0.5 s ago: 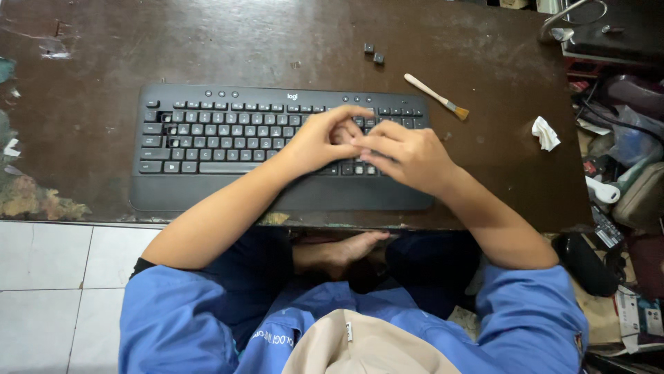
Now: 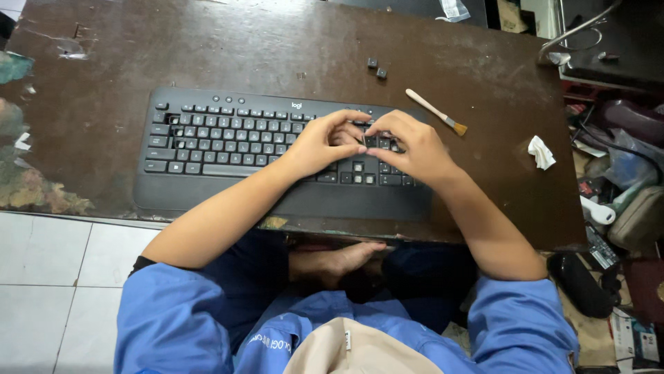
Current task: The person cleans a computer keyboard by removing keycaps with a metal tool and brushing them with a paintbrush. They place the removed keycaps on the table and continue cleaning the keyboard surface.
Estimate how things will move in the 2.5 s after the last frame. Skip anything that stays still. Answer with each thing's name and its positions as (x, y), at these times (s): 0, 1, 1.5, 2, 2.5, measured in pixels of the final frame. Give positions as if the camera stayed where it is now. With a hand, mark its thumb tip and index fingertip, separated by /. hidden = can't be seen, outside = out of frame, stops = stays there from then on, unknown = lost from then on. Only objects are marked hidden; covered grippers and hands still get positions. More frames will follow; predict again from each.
black keycap: (370, 141) (377, 74) stops
thin metal tool: hidden (406, 76) (407, 76) (424, 79) hidden
left hand: (366, 152)/(370, 117) (320, 91)/(323, 78) (321, 93)/(324, 79) (321, 93)/(326, 81) (351, 135)/(356, 134)
right hand: (368, 150)/(369, 135) (370, 81)/(372, 66) (369, 79)/(375, 72) (383, 80)/(388, 68) (387, 77)/(391, 55)

